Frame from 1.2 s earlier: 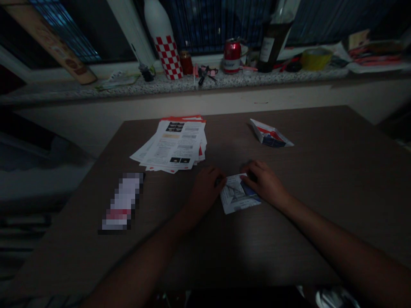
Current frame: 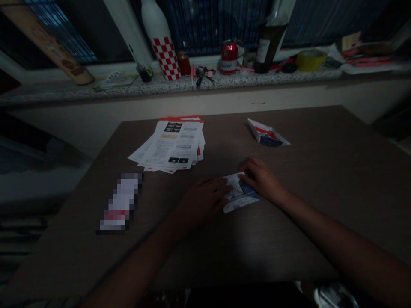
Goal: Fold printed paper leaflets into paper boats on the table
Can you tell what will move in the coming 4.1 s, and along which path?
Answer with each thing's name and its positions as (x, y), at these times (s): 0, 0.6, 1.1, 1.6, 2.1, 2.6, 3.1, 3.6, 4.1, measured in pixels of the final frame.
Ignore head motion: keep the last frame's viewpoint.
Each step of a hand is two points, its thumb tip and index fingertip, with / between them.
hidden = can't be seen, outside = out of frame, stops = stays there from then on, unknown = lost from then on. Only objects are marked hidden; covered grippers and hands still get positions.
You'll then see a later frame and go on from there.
folded printed paper leaflet: (240, 192) (241, 192) (241, 192) (240, 192) (238, 184) stops
left hand: (227, 201)/(234, 189) (231, 204)/(237, 189) (232, 204)/(238, 190) (229, 201)/(235, 188) (229, 194)/(232, 188) (225, 191)/(233, 178) (227, 192)/(233, 177) (226, 194)/(235, 182) (227, 194)/(230, 183)
right hand: (241, 175)/(240, 173) (240, 174)/(240, 173) (240, 174)/(240, 173) (241, 172)/(240, 174) (244, 184)/(236, 173) (246, 188)/(235, 175) (246, 189)/(236, 177) (249, 194)/(237, 179) (249, 196)/(236, 182)

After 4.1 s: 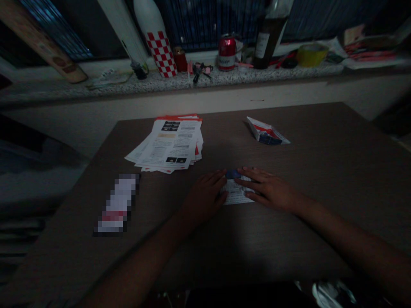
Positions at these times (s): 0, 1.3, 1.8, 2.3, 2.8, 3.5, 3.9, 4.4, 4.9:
folded printed paper leaflet: (237, 187) (237, 192) (236, 191) (234, 190) (232, 187) (230, 190) (234, 195) (234, 170) (232, 177)
left hand: (226, 193)/(229, 182) (222, 179)/(223, 175) (221, 177)/(221, 174) (220, 175)/(219, 173) (216, 175)/(216, 171) (216, 173)/(217, 169) (220, 177)/(221, 174) (210, 168)/(214, 171) (216, 175)/(217, 176)
right hand: (248, 195)/(236, 181) (247, 178)/(247, 174) (252, 173)/(250, 176) (251, 172)/(248, 173) (250, 178)/(246, 164) (250, 180)/(241, 174) (253, 180)/(245, 177) (254, 172)/(253, 173) (252, 174)/(248, 172)

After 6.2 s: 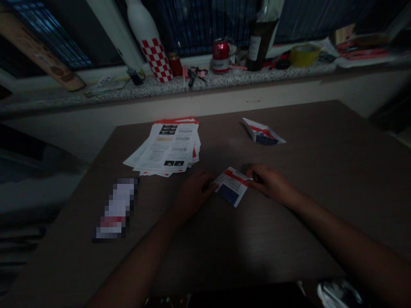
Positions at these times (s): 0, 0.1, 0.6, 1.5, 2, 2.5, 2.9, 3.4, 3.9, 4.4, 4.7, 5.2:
folded printed paper leaflet: (232, 186) (232, 188) (233, 191) (233, 194) (234, 193) (235, 193) (234, 187) (232, 195) (237, 178) (231, 186) stops
left hand: (217, 185)/(216, 183) (217, 186)/(216, 185) (215, 186)/(216, 188) (224, 202)/(230, 195) (225, 200)/(230, 194) (227, 201)/(233, 194) (224, 184)/(222, 176) (226, 186)/(222, 178) (229, 189)/(219, 175) (221, 180)/(222, 177) stops
right hand: (247, 181)/(248, 179) (247, 181)/(248, 180) (246, 184)/(238, 179) (244, 195)/(234, 191) (238, 191)/(233, 184) (240, 190)/(237, 186) (240, 186)/(238, 182) (234, 189)/(231, 189) (238, 174)/(240, 177) (243, 174)/(239, 170) (243, 175)/(241, 174) (243, 176)/(243, 176)

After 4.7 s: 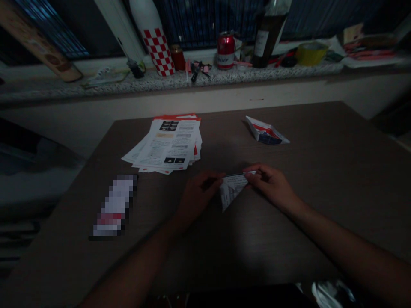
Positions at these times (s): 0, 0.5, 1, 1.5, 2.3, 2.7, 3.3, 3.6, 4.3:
folded printed paper leaflet: (232, 187) (232, 188) (229, 185) (230, 185) (232, 184) (234, 190) (236, 196) stops
left hand: (222, 180)/(224, 176) (221, 178)/(225, 177) (217, 176)/(220, 174) (219, 178)/(224, 175) (219, 177)/(223, 175) (221, 185)/(224, 180) (229, 188)/(228, 190) stops
right hand: (245, 175)/(243, 173) (245, 175)/(245, 175) (248, 172)/(243, 170) (248, 169)/(246, 172) (244, 173)/(247, 182) (242, 176)/(250, 185) (246, 175)/(245, 186) stops

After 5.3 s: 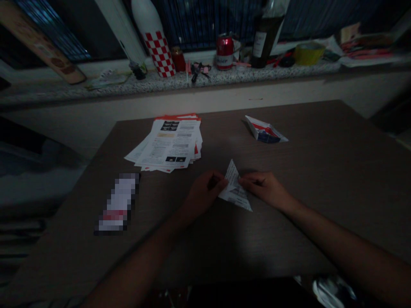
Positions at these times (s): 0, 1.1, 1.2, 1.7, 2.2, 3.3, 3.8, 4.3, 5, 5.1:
folded printed paper leaflet: (234, 188) (229, 181) (230, 181) (226, 177) (223, 174) (233, 183) (236, 189) (233, 185) stops
left hand: (228, 181)/(223, 184) (221, 175)/(218, 179) (221, 175)/(218, 180) (217, 173)/(215, 176) (214, 171)/(212, 174) (225, 179)/(221, 181) (228, 183)/(225, 185) (226, 180)/(222, 181) stops
right hand: (238, 180)/(242, 191) (237, 186)/(244, 197) (237, 185)/(248, 197) (237, 186)/(239, 197) (238, 185)/(235, 194) (239, 182)/(245, 192) (239, 182)/(247, 192) (237, 184)/(238, 191) (238, 183)/(235, 186) (237, 184)/(236, 188)

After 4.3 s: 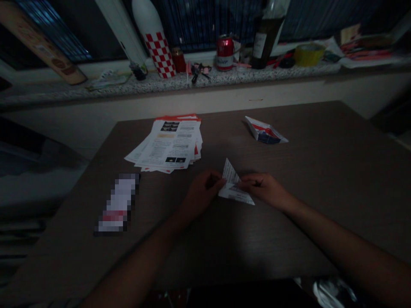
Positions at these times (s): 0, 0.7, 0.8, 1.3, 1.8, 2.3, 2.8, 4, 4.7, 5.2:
left hand: (225, 180)/(222, 182) (225, 180)/(221, 181) (227, 181)/(222, 181) (229, 182)/(228, 178) (236, 188)/(229, 170) (230, 184)/(229, 168) (223, 186)/(228, 171) (223, 204)/(237, 191) (231, 212)/(243, 197) (231, 218)/(244, 201)
right hand: (237, 184)/(238, 192) (238, 184)/(235, 187) (237, 185)/(236, 189) (237, 181)/(231, 181) (235, 184)/(231, 174) (239, 178)/(232, 175) (243, 179)/(234, 171) (242, 192)/(235, 190) (242, 188)/(230, 175) (243, 188)/(230, 176)

